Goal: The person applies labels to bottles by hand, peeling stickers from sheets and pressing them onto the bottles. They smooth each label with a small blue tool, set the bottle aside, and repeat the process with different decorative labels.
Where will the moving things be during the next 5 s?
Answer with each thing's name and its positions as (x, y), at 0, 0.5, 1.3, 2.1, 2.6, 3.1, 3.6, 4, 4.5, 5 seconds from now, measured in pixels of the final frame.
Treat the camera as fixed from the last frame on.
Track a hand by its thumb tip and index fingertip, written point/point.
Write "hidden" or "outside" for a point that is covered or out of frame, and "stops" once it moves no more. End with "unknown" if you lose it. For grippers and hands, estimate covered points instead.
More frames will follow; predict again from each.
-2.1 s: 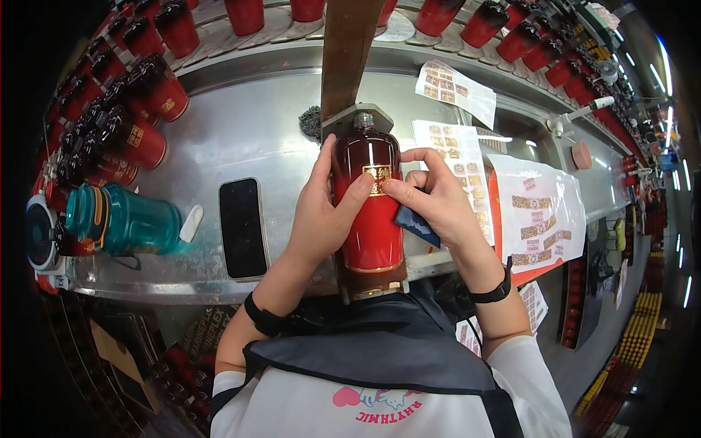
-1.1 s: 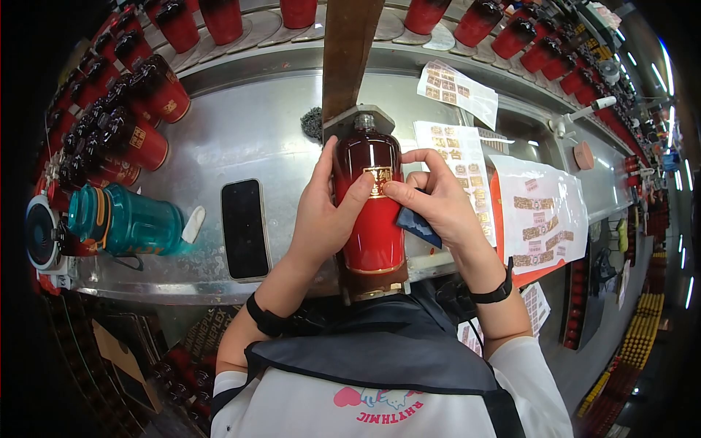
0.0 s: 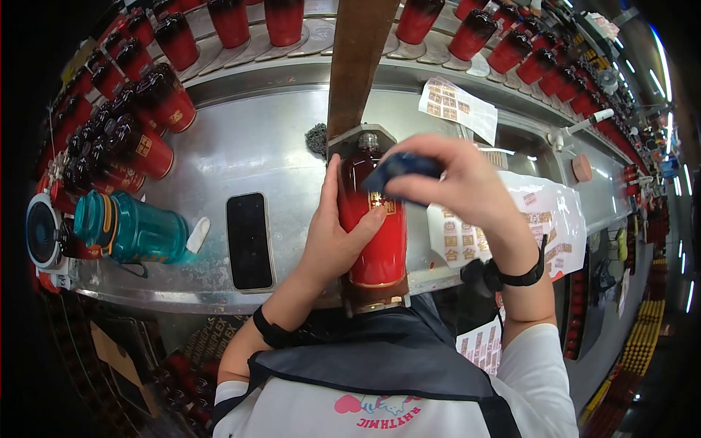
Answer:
red and black bottle with gold label: (373, 217) (371, 216) (372, 216) (363, 209) (361, 204) (374, 217) (244, 360) outside outside (200, 434)
small blue squeegee: (399, 172) (377, 267) hidden hidden (377, 267) (432, 165) (554, 211) (581, 259) (510, 313) (457, 328)
right hand: (398, 183)/(393, 164) (398, 266)/(381, 260) (393, 214)/(379, 202) (403, 232)/(395, 222) (395, 214)/(386, 210) (424, 177)/(422, 165) (546, 217)/(553, 206) (588, 264)/(588, 238) (516, 320)/(513, 295) (454, 340)/(449, 318)

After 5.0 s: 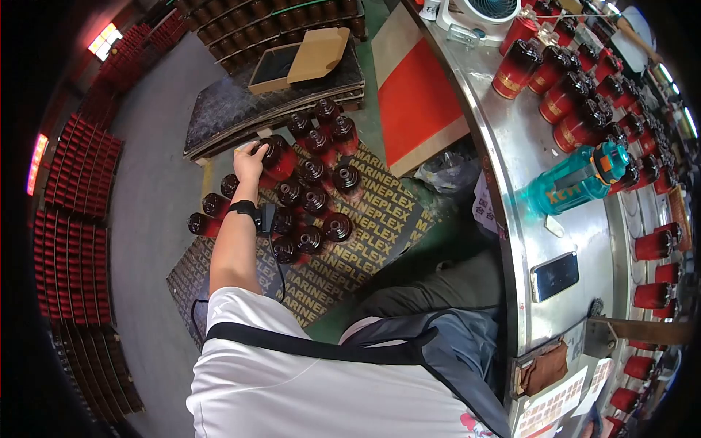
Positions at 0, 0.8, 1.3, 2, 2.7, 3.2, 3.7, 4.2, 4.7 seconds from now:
small blue squeegee: (589, 420) (570, 404) (569, 420) outside outside outside outside (557, 426) outside
left hand: (266, 145)/(257, 143) (288, 156)/(281, 152) (481, 131)/(486, 65) unknown
right hand: (592, 420)/(599, 413) (560, 408)/(573, 403) (560, 421)/(572, 416) outside outside unknown

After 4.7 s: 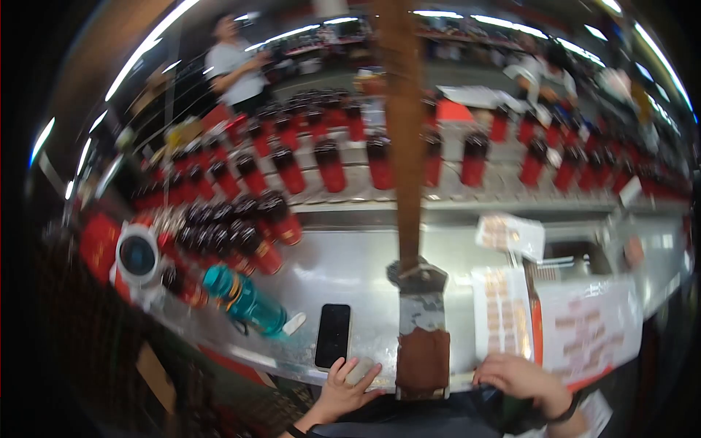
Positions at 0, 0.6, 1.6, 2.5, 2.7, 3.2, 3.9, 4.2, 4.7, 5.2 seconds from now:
small blue squeegee: (542, 344) (582, 321) (557, 268) (556, 260) (568, 254) (599, 231) (540, 157) (470, 180) (471, 236) (470, 253)
decal sheet with curved gold stripes: (553, 269) (553, 269) (531, 271) (535, 269) (543, 263) (564, 244) (461, 212) (388, 208) (394, 240) (416, 242)
left hand: (384, 394)/(378, 367) (376, 387)/(362, 359) (391, 377)/(379, 355) (377, 387)/(363, 364) (375, 386)/(361, 363) (374, 384)/(365, 362) (373, 392)/(358, 367) (373, 392)/(358, 366) (379, 387)/(365, 363) (378, 387)/(367, 363)
right hand: (483, 379)/(478, 379) (569, 306)/(569, 316) (549, 271)/(548, 268) (545, 264)/(544, 261) (555, 256)/(556, 253) (584, 226)/(588, 221) (504, 162)/(509, 157) (442, 180)/(446, 182) (450, 230)/(454, 234) (450, 245)/(455, 247)

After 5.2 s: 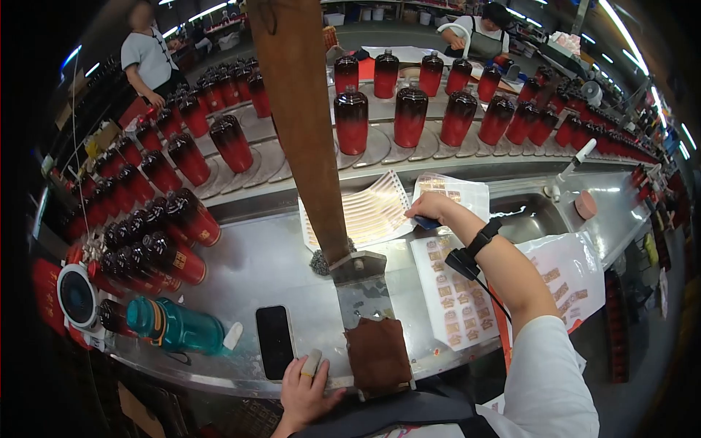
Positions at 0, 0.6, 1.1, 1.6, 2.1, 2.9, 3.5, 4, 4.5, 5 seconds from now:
small blue squeegee: (427, 222) (450, 244) hidden hidden hidden hidden hidden hidden hidden hidden
left hand: (343, 389)/(326, 365) (344, 389)/(326, 365) (350, 391)/(329, 362) (359, 396)/(331, 348) (351, 391)/(326, 344) (355, 390)/(323, 344) (157, 419)/(119, 251) (119, 273)/(157, 186) (117, 273)/(146, 193) (126, 383)/(202, 389)
right hand: (404, 215)/(410, 216) (422, 229)/(435, 228) (450, 345)/(453, 337) (406, 355)/(410, 324) (407, 359)/(405, 333) (408, 359)/(405, 337) (407, 356)/(399, 337) (407, 356)/(397, 336) (401, 358)/(390, 337) (408, 356)/(399, 336)

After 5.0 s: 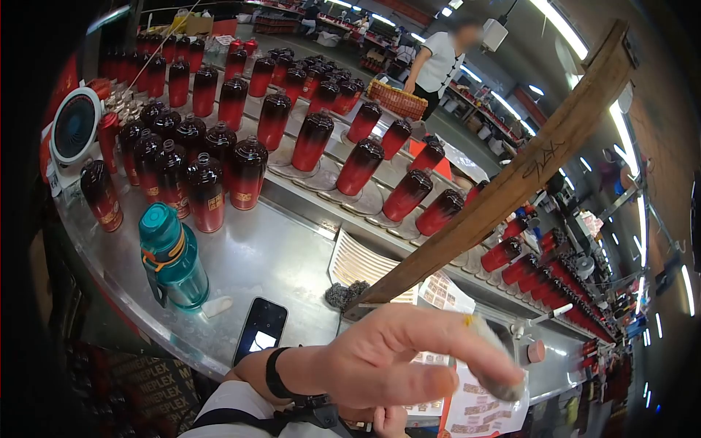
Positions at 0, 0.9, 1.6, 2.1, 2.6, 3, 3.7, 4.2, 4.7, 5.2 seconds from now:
left hand: (441, 370)/(497, 361) (413, 276)/(415, 175) (419, 270)/(434, 202) (412, 263)/(432, 200) (413, 276)/(425, 200) (412, 283)/(423, 202) (407, 272)/(410, 185) (409, 271)/(402, 180) (414, 269)/(402, 174) (416, 278)/(403, 175)

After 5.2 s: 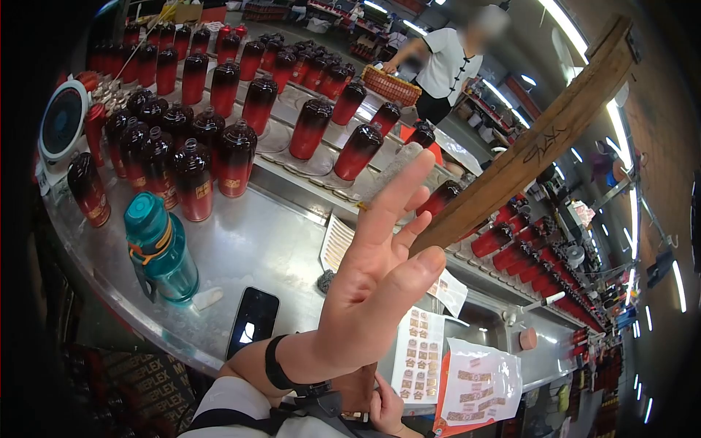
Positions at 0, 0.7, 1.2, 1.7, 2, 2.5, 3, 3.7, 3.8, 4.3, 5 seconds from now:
small blue squeegee: hidden hidden (440, 421) (427, 416) (420, 412) (408, 406) (415, 395) hidden hidden hidden (494, 298)
left hand: (433, 269)/(416, 160) (463, 404)/(445, 381) (417, 436)/(448, 414) (375, 427)/(388, 393) outside/(389, 417) (385, 375)/(409, 380) (422, 379)/(420, 333) (434, 422)/(433, 354) (445, 422)/(434, 353) (380, 397)/(380, 352) (325, 419)/(316, 377)
right hand: (375, 392)/(378, 373) (373, 393)/(375, 383) (424, 399)/(419, 382) (393, 416)/(389, 406) (387, 430)/(383, 417) (391, 385)/(387, 381) (403, 365)/(411, 354) (412, 393)/(414, 388) (411, 395)/(413, 392) (464, 384)/(456, 380) (488, 273)/(490, 269)

